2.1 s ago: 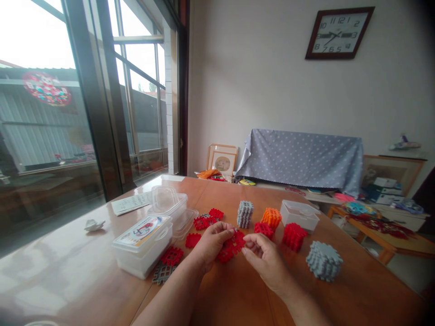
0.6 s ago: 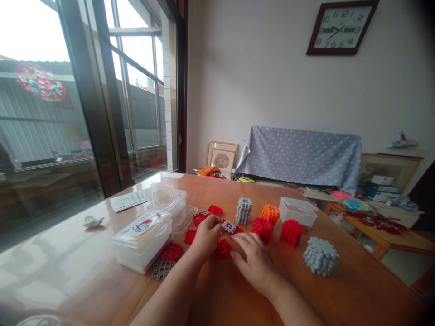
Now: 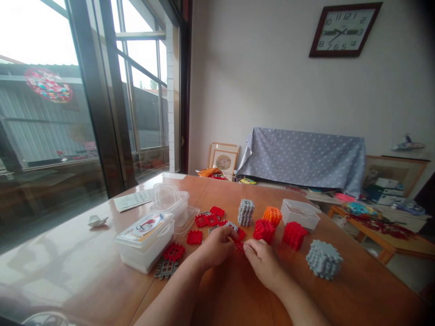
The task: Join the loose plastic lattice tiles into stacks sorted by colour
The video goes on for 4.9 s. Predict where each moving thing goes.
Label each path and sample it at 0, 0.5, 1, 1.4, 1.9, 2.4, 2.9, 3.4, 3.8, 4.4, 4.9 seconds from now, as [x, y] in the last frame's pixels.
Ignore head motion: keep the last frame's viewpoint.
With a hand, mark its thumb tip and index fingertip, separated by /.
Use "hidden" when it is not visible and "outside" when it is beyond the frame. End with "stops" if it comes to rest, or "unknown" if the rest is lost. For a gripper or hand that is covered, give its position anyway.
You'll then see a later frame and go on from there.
red lattice tile: [238, 244] [238, 230] [241, 228] [244, 229] [264, 225] stops
red lattice tile: hidden hidden hidden hidden hidden [214, 251] [214, 251] [214, 251] [214, 251] [228, 258] [240, 247]
left hand: [232, 247]/[238, 242] [235, 235]/[231, 233] [238, 232]/[233, 233] [242, 233]/[236, 237] [232, 223]/[229, 227] [223, 221]/[220, 223] [217, 235]/[215, 231] [229, 247]/[228, 242] [222, 228]/[223, 231] [225, 237]/[227, 239] [242, 238]/[240, 240]
right hand: [246, 245]/[246, 256] [254, 236]/[253, 232] [241, 242]/[249, 230] [244, 239]/[253, 231] [266, 226]/[279, 227] [263, 229]/[272, 230] [241, 244]/[246, 255] [243, 242]/[248, 254] [242, 244]/[243, 251] [225, 264]/[233, 260] [243, 256]/[237, 240]

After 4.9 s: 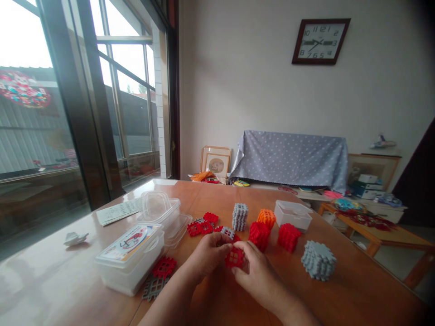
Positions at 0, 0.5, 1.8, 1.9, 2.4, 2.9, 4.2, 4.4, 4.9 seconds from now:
red lattice tile: [235, 257] [239, 247] [237, 236] [237, 236] [236, 235] [259, 227] stops
solid red tile: hidden hidden hidden hidden hidden hidden [209, 262] [211, 258] [219, 246]
grey lattice tile: hidden hidden hidden hidden hidden [214, 255] [213, 243] stops
left hand: [237, 246]/[235, 249] [235, 246]/[230, 249] [230, 234]/[228, 240] [230, 235]/[228, 240] [231, 235]/[228, 240] [223, 228]/[221, 233] [214, 246]/[209, 242] [216, 263]/[211, 252] [220, 235]/[214, 242]
right hand: [239, 266]/[232, 249] [246, 247]/[248, 234] [241, 248]/[246, 233] [242, 247]/[247, 232] [243, 248]/[246, 231] [264, 230]/[275, 225] [248, 244]/[247, 246] [248, 244]/[247, 248] [242, 249]/[239, 247]

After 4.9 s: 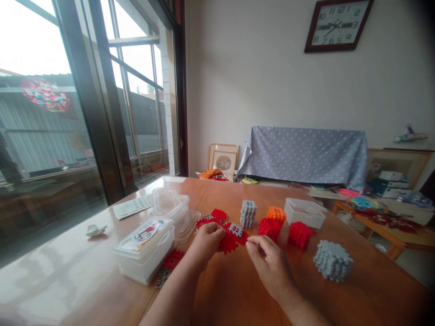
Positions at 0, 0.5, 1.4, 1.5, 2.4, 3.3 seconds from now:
solid red tile: [228, 242] [242, 239] [305, 224] [304, 224] [300, 227] [300, 227]
red lattice tile: [242, 237] [242, 237] [242, 237] [242, 237] [240, 237] [230, 252]
left hand: [228, 231]/[223, 237] [237, 230]/[234, 234] [236, 228]/[232, 231] [235, 227]/[231, 230] [226, 224]/[222, 226] [226, 235]/[227, 231]
right hand: [251, 245]/[248, 244] [244, 250]/[247, 231] [302, 225]/[311, 220] unknown

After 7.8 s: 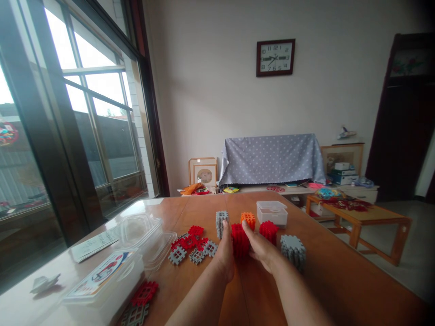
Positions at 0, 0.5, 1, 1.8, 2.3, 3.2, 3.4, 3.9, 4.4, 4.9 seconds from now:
red lattice tile: [201, 244] [201, 244] [203, 250] [205, 261] [205, 256] [213, 241] [216, 237] [216, 245] [213, 247] [239, 224]
left hand: [228, 222]/[247, 226] [231, 224]/[248, 226] [219, 237]/[220, 234] [198, 254]/[203, 248] [203, 264]/[207, 256] [208, 246]/[210, 241] [210, 241]/[210, 237] [211, 241]/[215, 238] [209, 239]/[208, 245] [199, 234]/[200, 237]

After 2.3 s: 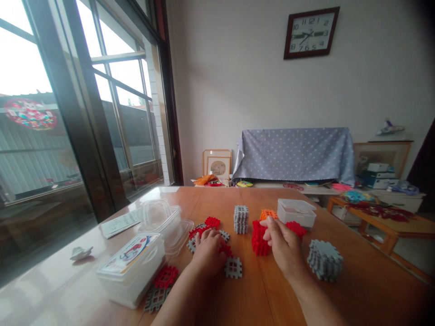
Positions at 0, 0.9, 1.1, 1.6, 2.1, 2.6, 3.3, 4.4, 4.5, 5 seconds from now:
red lattice tile: [226, 249] [239, 236] [241, 232] [241, 240] [237, 242] [263, 221] [264, 223] [259, 224] stops
red lattice tile: [204, 233] [204, 233] [204, 233] [204, 233] [204, 233] [204, 233] [204, 233] [233, 239] [236, 243] [237, 240]
left hand: [222, 256]/[226, 248] [231, 240]/[233, 235] [233, 235]/[232, 230] [234, 235]/[237, 232] [231, 233]/[230, 238] [221, 226]/[220, 229] [202, 225]/[200, 224] [224, 231]/[228, 243] [227, 232]/[231, 246] [230, 234]/[229, 243]
right hand: [270, 220]/[261, 224] [248, 234]/[251, 246] [250, 232]/[254, 242] [254, 232]/[251, 233] [247, 244]/[247, 244] [274, 224]/[273, 225] [275, 221]/[275, 223] [248, 236]/[244, 230] [246, 237]/[243, 235] [248, 237]/[247, 237]

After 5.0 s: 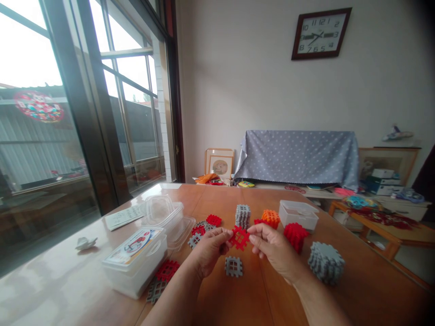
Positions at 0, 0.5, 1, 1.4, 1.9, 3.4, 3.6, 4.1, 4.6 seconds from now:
red lattice tile: [239, 238] [248, 227] [264, 220] [264, 222] [263, 222] [263, 222] [263, 222] hidden hidden
red lattice tile: [198, 231] [198, 231] [198, 231] hidden hidden [233, 231] [234, 233] [241, 227] [266, 218]
left hand: [232, 232]/[231, 240] [229, 227]/[231, 233] [223, 226]/[223, 231] [220, 225]/[219, 229] [206, 232]/[203, 227] [228, 228]/[226, 232] [229, 228]/[227, 232] [230, 228]/[229, 229] [226, 225]/[224, 229]
right hand: [251, 236]/[249, 235] [259, 231]/[260, 235] [274, 223]/[274, 225] [275, 223]/[275, 223] [258, 229]/[259, 238] [245, 241]/[244, 239] [245, 240]/[244, 240] [253, 233]/[252, 235] [275, 221]/[275, 224]

